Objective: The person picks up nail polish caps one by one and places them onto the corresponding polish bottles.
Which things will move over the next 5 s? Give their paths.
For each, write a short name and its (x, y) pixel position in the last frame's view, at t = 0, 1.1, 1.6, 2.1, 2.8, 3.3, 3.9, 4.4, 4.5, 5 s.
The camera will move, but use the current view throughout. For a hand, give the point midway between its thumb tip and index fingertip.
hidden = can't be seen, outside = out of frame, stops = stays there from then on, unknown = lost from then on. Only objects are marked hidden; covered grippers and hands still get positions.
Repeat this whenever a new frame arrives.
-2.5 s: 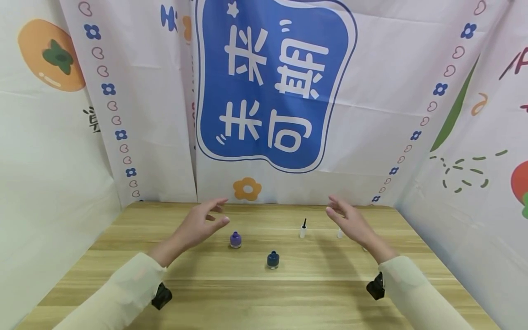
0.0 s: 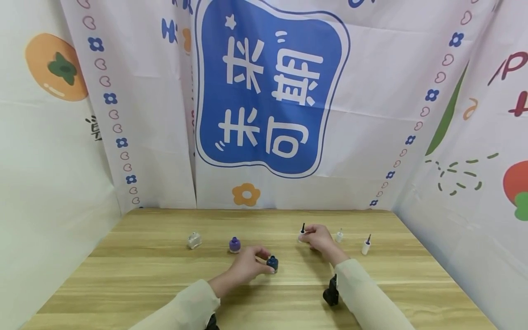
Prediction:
dark blue nail polish bottle: (272, 264) (273, 264) (274, 262) (272, 258) (269, 255) (267, 255) stops
white cap with dark blue brush: (302, 235) (302, 235) (303, 233) (303, 231) (303, 231) (302, 236) (298, 241) (296, 242) (294, 243) (290, 245)
right hand: (294, 233) (293, 236) (295, 235) (295, 233) (294, 233) (293, 238) (288, 244) (286, 246) (285, 247) (280, 249)

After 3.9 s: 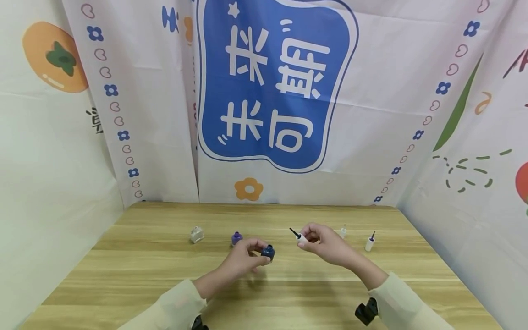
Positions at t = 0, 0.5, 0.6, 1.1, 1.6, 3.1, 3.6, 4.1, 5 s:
white cap with dark blue brush: (301, 238) (299, 240) (298, 241) (294, 243) (292, 245) (285, 245) (281, 246) stops
right hand: (291, 241) (289, 243) (288, 244) (283, 246) (281, 249) (273, 248) (269, 250) (268, 252) (267, 246)

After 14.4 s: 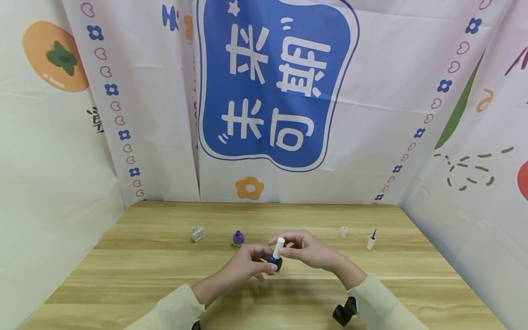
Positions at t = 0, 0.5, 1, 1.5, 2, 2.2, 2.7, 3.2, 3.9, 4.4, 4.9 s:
dark blue nail polish bottle: (276, 263) (274, 260) (273, 259) (273, 259) (273, 259) (275, 261) (274, 259) (272, 258) (274, 259) (274, 256) (276, 251)
white cap with dark blue brush: (279, 247) (278, 244) (277, 242) (277, 242) (276, 244) (278, 245) (277, 244) (276, 242) (277, 242) (277, 241) (281, 236)
left hand: (271, 262) (270, 260) (269, 259) (269, 258) (269, 259) (270, 260) (269, 259) (268, 259) (269, 258) (270, 256) (272, 249)

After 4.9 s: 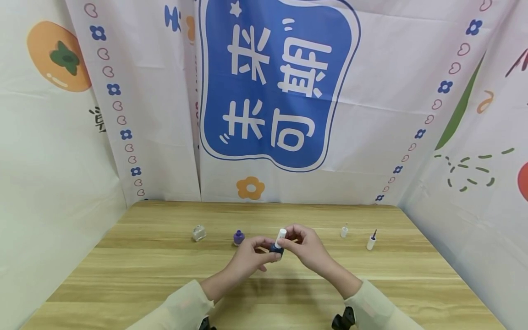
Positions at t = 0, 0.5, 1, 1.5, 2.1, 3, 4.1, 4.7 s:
dark blue nail polish bottle: (276, 250) (284, 243) (290, 239) (294, 237) stops
white cap with dark blue brush: (281, 236) (289, 230) (294, 227) (298, 224) (299, 220) (297, 220) stops
left hand: (273, 249) (281, 242) (287, 238) (292, 237) (292, 234) (290, 232) stops
right hand: (272, 240) (279, 233) (286, 229) (289, 227) stops

